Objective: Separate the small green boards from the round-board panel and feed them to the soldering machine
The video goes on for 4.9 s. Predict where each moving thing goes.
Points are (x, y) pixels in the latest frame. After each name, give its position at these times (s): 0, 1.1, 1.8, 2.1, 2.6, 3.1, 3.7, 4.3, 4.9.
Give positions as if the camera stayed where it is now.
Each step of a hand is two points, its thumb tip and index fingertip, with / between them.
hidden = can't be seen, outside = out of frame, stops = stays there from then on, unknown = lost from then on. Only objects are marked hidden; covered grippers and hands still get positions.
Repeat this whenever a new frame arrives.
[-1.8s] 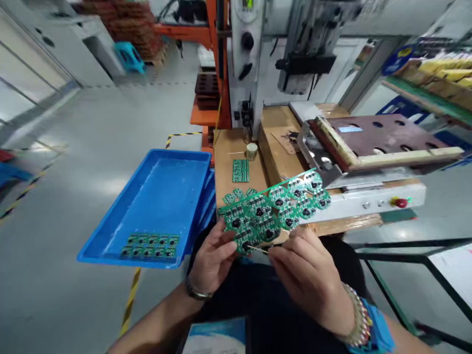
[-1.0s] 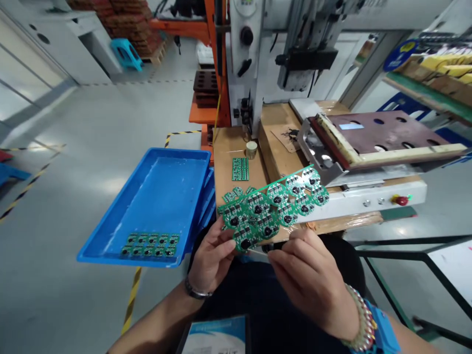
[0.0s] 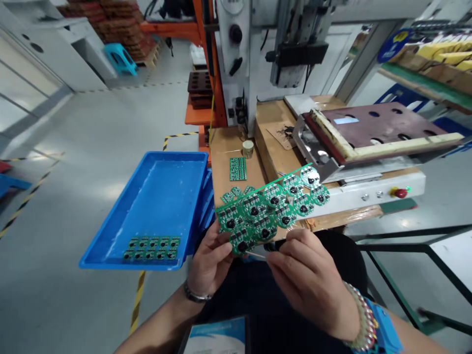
thin wooden pick: (257, 255) (259, 249) (279, 242) (280, 240) (281, 237) (282, 239) (279, 238) (276, 240) (279, 241)
right hand: (274, 260)/(265, 263) (276, 256)/(269, 259) (296, 250)/(289, 248) (296, 248)/(289, 247) (296, 246)/(290, 245) (296, 245)/(290, 246) (294, 246)/(288, 249) (291, 249)/(285, 250) (295, 248)/(286, 251)

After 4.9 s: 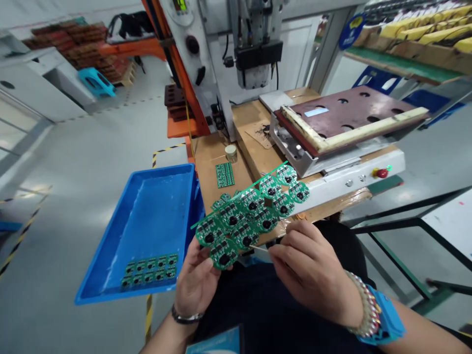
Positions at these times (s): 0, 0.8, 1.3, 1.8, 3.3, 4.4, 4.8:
thin wooden pick: (260, 248) (260, 245) (263, 248) (259, 250) (266, 249) (280, 238) (279, 236)
right hand: (276, 252)/(268, 256) (277, 252)/(270, 256) (278, 253)/(271, 256) (275, 255)/(268, 257) (281, 255)/(274, 257) (296, 244)/(288, 247) (295, 244)/(289, 246)

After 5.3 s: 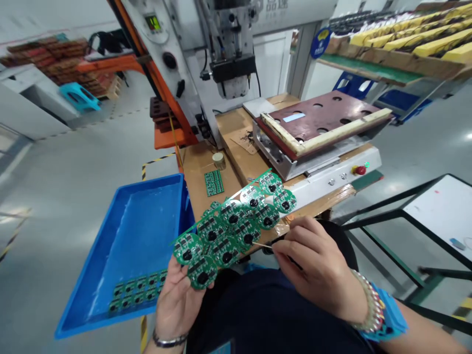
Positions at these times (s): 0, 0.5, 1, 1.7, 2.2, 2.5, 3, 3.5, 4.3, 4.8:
green panel of round circuit boards: (235, 229) (236, 230) (234, 228) (237, 231) (235, 230) (234, 228) (235, 229) (232, 229) (226, 234) (226, 237)
thin wooden pick: (263, 245) (265, 241) (265, 242) (261, 245) (267, 241) (265, 246) (268, 243) (269, 246) (282, 231) (281, 232)
left hand: (187, 272)/(184, 246) (190, 272)/(185, 246) (188, 271)/(184, 247) (189, 274)/(187, 248) (187, 273)/(184, 246) (188, 270)/(184, 245) (188, 271)/(184, 247) (187, 269)/(181, 246) (180, 272)/(177, 252) (178, 275)/(173, 251)
right hand: (278, 250)/(271, 253) (282, 248)/(275, 249) (282, 247)/(275, 250) (277, 251)/(270, 254) (283, 249)/(277, 252) (282, 251)/(274, 255) (283, 248)/(275, 251) (286, 251)/(278, 255) (300, 237)/(293, 240) (296, 239)/(290, 240)

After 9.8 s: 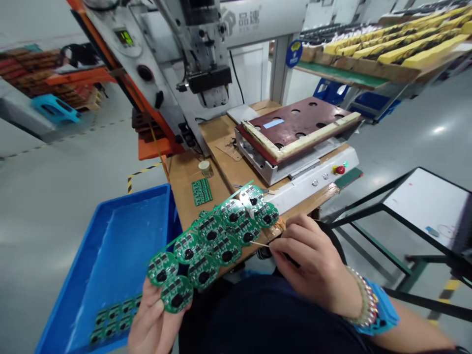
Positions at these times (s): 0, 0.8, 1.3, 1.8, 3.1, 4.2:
thin wooden pick: (260, 244) (265, 239) (266, 240) (281, 228) stops
left hand: (160, 292)/(155, 267) (160, 295)/(156, 269) (160, 293)/(154, 269) (152, 292)/(148, 265) (149, 297)/(145, 272) (147, 293)/(145, 269)
right hand: (277, 249)/(269, 253) (282, 244)/(275, 249) (283, 245)/(275, 250) (299, 235)/(292, 239) (298, 232)/(293, 235) (295, 232)/(287, 235)

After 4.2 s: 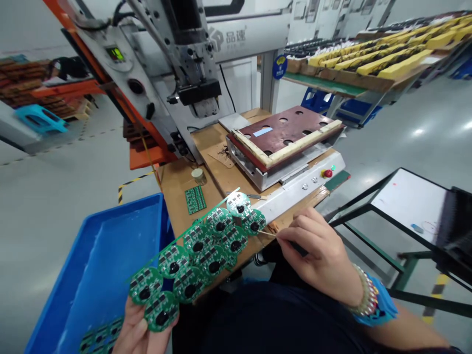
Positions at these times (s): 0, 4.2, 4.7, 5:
green panel of round circuit boards: (199, 258) (209, 281) stops
left hand: (137, 310)/(136, 284) (140, 326)/(133, 302) unknown

